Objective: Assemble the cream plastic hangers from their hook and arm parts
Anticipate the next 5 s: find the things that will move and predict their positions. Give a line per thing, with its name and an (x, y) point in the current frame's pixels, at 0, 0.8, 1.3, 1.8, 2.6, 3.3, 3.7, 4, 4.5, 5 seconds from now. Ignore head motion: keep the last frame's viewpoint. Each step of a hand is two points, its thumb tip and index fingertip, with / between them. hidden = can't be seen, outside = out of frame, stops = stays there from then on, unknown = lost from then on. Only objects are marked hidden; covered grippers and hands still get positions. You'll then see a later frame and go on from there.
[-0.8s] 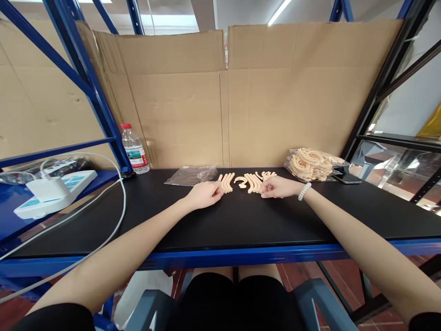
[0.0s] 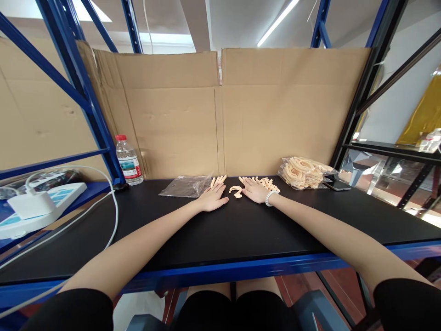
cream plastic hanger hook: hidden hidden hidden hidden (243, 171) (236, 186) (234, 188) (231, 187) (242, 174) (248, 179)
cream plastic hanger arm: hidden hidden hidden hidden hidden (239, 180) (244, 182) (241, 186) (223, 189) (220, 190)
left hand: (228, 198)/(226, 187) (239, 187)/(243, 183) (218, 194)/(220, 180) (215, 192)/(219, 185) (214, 188)/(216, 190) (236, 199)/(240, 200) (243, 206)/(246, 207) (248, 205)/(240, 201) (240, 200)/(233, 197) (239, 201)/(232, 196)
right hand: (241, 189)/(241, 180) (256, 181)/(253, 178) (243, 181)/(242, 179) (236, 187)/(234, 186) (245, 175)/(243, 175) (237, 189)/(236, 190) (236, 188)/(238, 194) (235, 193)/(237, 197) (245, 187)/(245, 177) (240, 193)/(241, 190)

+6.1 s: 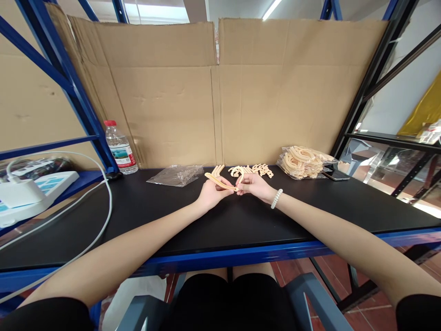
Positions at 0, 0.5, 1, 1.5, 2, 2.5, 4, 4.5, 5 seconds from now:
cream plastic hanger hook: (240, 172) (241, 170) (237, 173) (230, 170) (230, 169) (229, 169) (228, 176) stops
cream plastic hanger arm: (218, 182) (216, 176) (218, 175) (215, 174) (215, 173) (214, 173) (213, 178) stops
cream plastic hanger arm: hidden hidden hidden hidden hidden (258, 168) (246, 170) stops
right hand: (234, 188)/(237, 186) (233, 184)/(238, 184) (234, 181)/(234, 182) (255, 178)/(253, 176) (252, 182)/(252, 182) (254, 160)/(255, 163) (238, 188)/(236, 180) (237, 191)/(236, 185) (237, 191)/(236, 185)

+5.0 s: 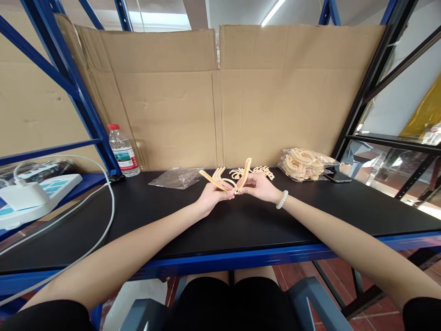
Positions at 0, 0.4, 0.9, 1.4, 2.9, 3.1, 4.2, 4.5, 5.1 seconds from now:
cream plastic hanger arm: (214, 181) (212, 180) (209, 180) (211, 180) (221, 193) (221, 193) stops
cream plastic hanger arm: (245, 175) (243, 175) (243, 172) (241, 173) (250, 192) stops
left hand: (237, 193)/(232, 191) (236, 192)/(231, 190) (232, 189)/(228, 187) (232, 193)/(229, 189) (215, 195)/(214, 193) (214, 195)/(212, 195) (210, 194)/(211, 195) (212, 192)/(211, 193) (203, 172)/(207, 179)
right hand: (238, 194)/(238, 187) (236, 193)/(236, 187) (233, 191)/(235, 185) (233, 193)/(234, 188) (259, 195)/(262, 192) (259, 195)/(262, 192) (259, 194)/(264, 191) (259, 193)/(264, 191) (257, 185)/(262, 186)

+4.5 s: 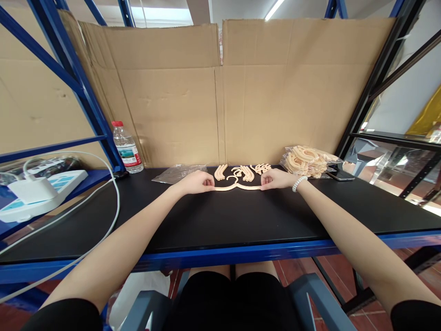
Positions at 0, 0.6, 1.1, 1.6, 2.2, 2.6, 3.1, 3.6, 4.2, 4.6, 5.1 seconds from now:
cream plastic hanger hook: hidden hidden hidden hidden hidden (240, 168) (239, 169) (246, 153) (252, 159) (252, 168) (247, 168)
cream plastic hanger arm: hidden hidden hidden hidden hidden (217, 171) (215, 171) (211, 168) (214, 163) (224, 172) (225, 175)
left hand: (214, 189)/(212, 190) (206, 169)/(209, 176) (211, 189)/(210, 190) (211, 181)/(211, 184) (214, 177)/(217, 177) (215, 173)/(217, 172) (214, 175)/(216, 173) (209, 176)/(211, 170) (218, 167)/(218, 167) (232, 179)/(229, 178) (234, 182)/(232, 182)
right hand: (260, 190)/(265, 188) (258, 182)/(263, 183) (265, 191)/(268, 188) (261, 179)/(262, 178) (253, 172)/(252, 172) (244, 174)/(246, 174) (246, 174)/(248, 177) (252, 160)/(251, 158) (244, 175)/(247, 172) (244, 185)/(242, 182) (242, 183)/(244, 184)

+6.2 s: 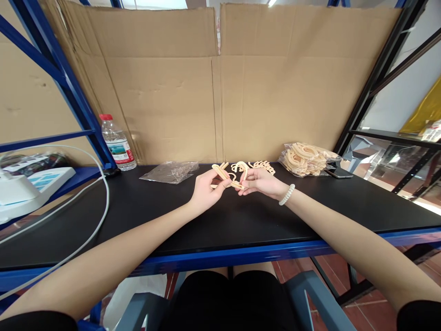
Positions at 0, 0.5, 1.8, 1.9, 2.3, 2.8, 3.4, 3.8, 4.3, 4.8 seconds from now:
cream plastic hanger hook: (243, 167) (243, 165) (249, 183) (249, 183) (233, 168) (227, 168) (223, 166) (224, 166) (225, 167) (229, 176)
cream plastic hanger arm: (222, 175) (218, 170) (215, 174) (214, 173) (205, 176) (206, 177) (204, 175) (204, 175) (205, 176) (210, 179)
cream plastic hanger arm: hidden hidden hidden hidden hidden (252, 174) (258, 176) (262, 177) (254, 163) (246, 163)
left hand: (230, 180)/(229, 180) (228, 175)/(225, 175) (234, 188)/(232, 185) (234, 188)/(231, 185) (233, 184)/(222, 183) (232, 186)/(232, 177) (232, 183)/(229, 179) (234, 184)/(229, 180) (234, 184)/(230, 180) (239, 192)/(234, 189)
right hand: (237, 185)/(241, 184) (236, 181)/(240, 180) (243, 168)/(245, 170) (241, 167)/(245, 171) (244, 175)/(244, 175) (256, 178)/(250, 178) (254, 166)/(249, 171) (259, 180)/(266, 182) (253, 171)/(255, 167) (242, 175)/(242, 175)

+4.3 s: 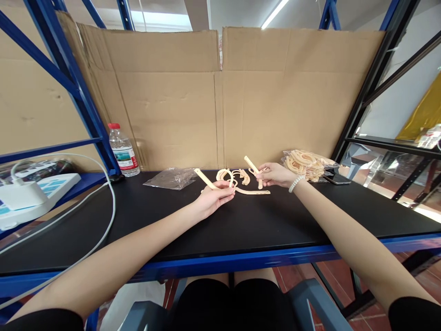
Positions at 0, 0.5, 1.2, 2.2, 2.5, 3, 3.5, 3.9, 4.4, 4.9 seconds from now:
cream plastic hanger hook: (227, 174) (231, 182) (232, 181) (225, 167) (238, 166) (233, 181) (235, 180) stops
cream plastic hanger arm: (208, 182) (212, 185) (213, 187) (208, 176) (210, 174) (218, 194) (221, 192) stops
cream plastic hanger arm: (255, 169) (247, 170) (242, 174) (251, 177) (252, 185) (250, 195) (252, 190) stops
left hand: (236, 190)/(232, 186) (240, 198)/(235, 194) (240, 201)/(236, 197) (222, 178)/(223, 177) (213, 176)/(212, 173) (210, 195)/(208, 193) (212, 196)/(210, 197) (210, 195)/(211, 195) (212, 193)/(214, 194) (212, 191)/(212, 193)
right hand: (253, 177)/(255, 174) (244, 181)/(243, 181) (239, 188)/(240, 187) (253, 170)/(256, 170) (262, 186)/(261, 182) (262, 194)/(262, 192) (267, 195)/(268, 193) (260, 196)/(260, 192) (262, 193)/(261, 190) (261, 189)/(261, 188)

